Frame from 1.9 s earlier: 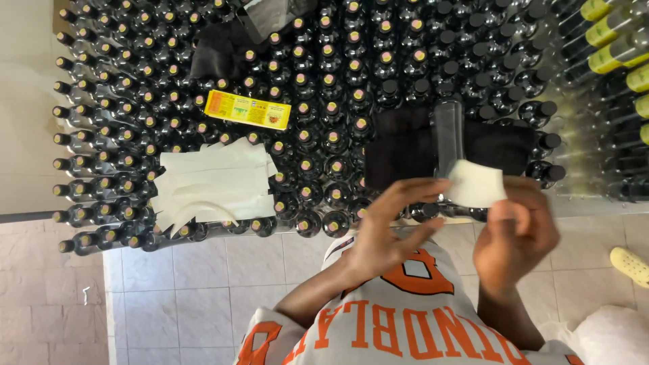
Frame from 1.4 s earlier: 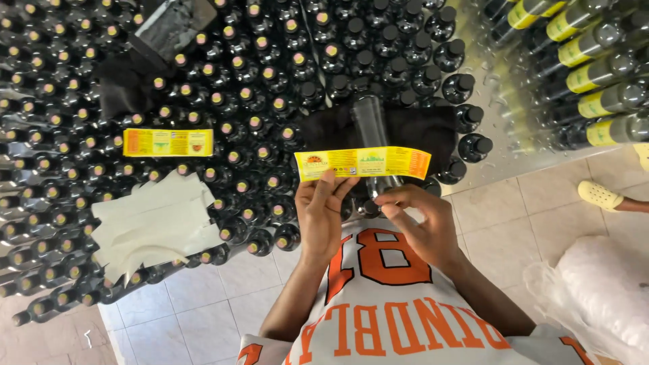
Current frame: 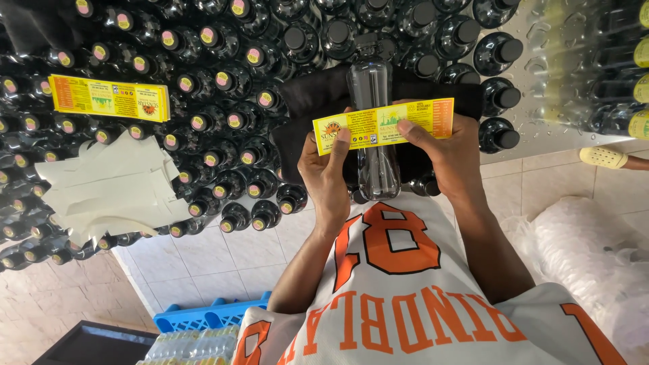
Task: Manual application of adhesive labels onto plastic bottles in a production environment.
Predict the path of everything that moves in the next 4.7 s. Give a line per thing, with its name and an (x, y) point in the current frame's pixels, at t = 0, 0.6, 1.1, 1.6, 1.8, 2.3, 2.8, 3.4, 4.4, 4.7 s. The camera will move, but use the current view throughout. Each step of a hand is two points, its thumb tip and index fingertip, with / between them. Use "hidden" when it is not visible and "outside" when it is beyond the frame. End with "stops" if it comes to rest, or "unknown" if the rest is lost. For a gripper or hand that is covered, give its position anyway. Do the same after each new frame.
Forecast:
yellow adhesive label: (383, 125) (382, 126) (382, 125) (382, 125) (381, 126) (402, 145) (452, 196) (416, 260) (364, 160) (369, 173)
clear plastic bottle with black cap: (374, 124) (374, 124) (374, 124) (374, 124) (374, 124) (395, 119) (449, 125) (394, 177) (351, 155) (357, 145)
left hand: (349, 130)/(343, 137) (347, 131)/(342, 134) (345, 133)/(340, 135) (347, 130)/(343, 135) (348, 127)/(343, 137) (363, 147)/(351, 155) (396, 174)/(377, 147) (356, 219)/(378, 211) (327, 164)/(325, 112) (360, 186)/(348, 127)
right hand: (391, 123)/(400, 120) (386, 122)/(395, 115) (388, 121)/(396, 116) (386, 122)/(398, 120) (387, 123)/(400, 124) (417, 155)/(431, 116) (383, 191)/(408, 133) (368, 192)/(409, 153) (346, 237)/(353, 190) (357, 217)/(357, 174)

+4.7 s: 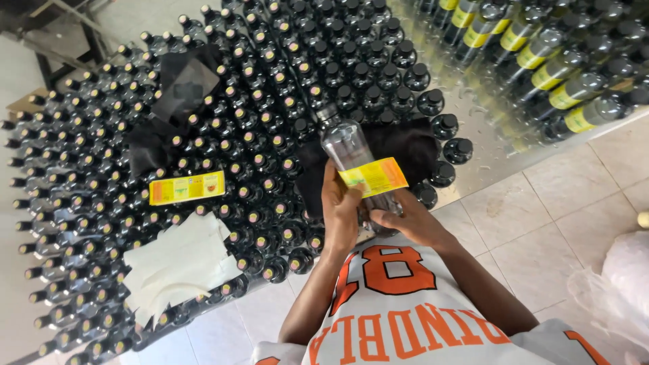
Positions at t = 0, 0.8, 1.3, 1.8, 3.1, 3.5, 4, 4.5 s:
yellow adhesive label: (369, 178) (385, 173) (388, 166) (390, 163) (415, 170) (495, 152) (516, 84) (501, 48)
clear plastic bottle with black cap: (357, 167) (369, 157) (373, 153) (374, 152) (403, 152) (531, 139) (528, 71) (509, 36)
left hand: (365, 187)/(347, 152) (384, 174)/(353, 150) (394, 167)/(349, 145) (411, 168)/(359, 142) (440, 161)/(409, 139) (517, 166)/(502, 117) (463, 148)/(439, 112) (393, 166)/(382, 150)
right hand: (373, 219)/(365, 193) (387, 204)/(389, 167) (395, 195)/(396, 147) (396, 189)/(402, 144) (461, 164)/(464, 123) (538, 137)/(558, 106) (543, 57)/(543, 44) (524, 18)/(523, 4)

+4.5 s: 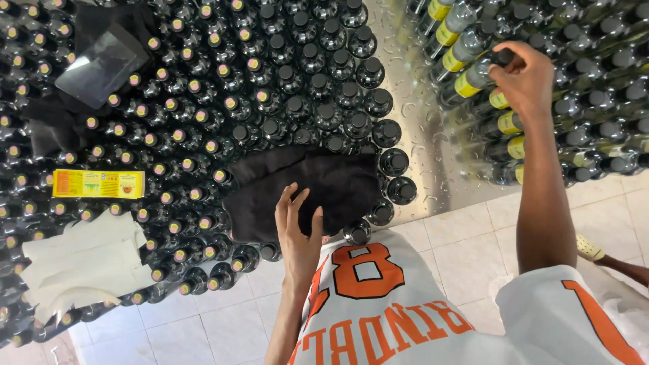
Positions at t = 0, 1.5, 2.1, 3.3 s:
yellow adhesive label: (467, 86) (412, 113) stops
clear plastic bottle with black cap: (477, 77) (425, 105) stops
clear plastic bottle with black cap: hidden (339, 227) (226, 232) (226, 240)
left hand: (318, 210)/(309, 191) (250, 219)/(241, 203) (239, 202)/(227, 190) (236, 193)/(247, 191)
right hand: (493, 65)/(495, 48) (388, 206)/(423, 174) (288, 200)/(305, 178) (342, 166)/(351, 162)

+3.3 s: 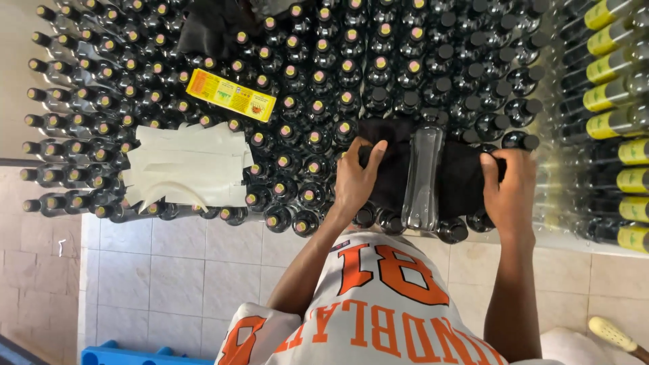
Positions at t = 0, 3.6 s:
black cloth: (426, 172) (432, 185)
left hand: (383, 147)/(377, 150) (423, 223)/(441, 143)
right hand: (485, 158)/(491, 159) (452, 263)/(408, 214)

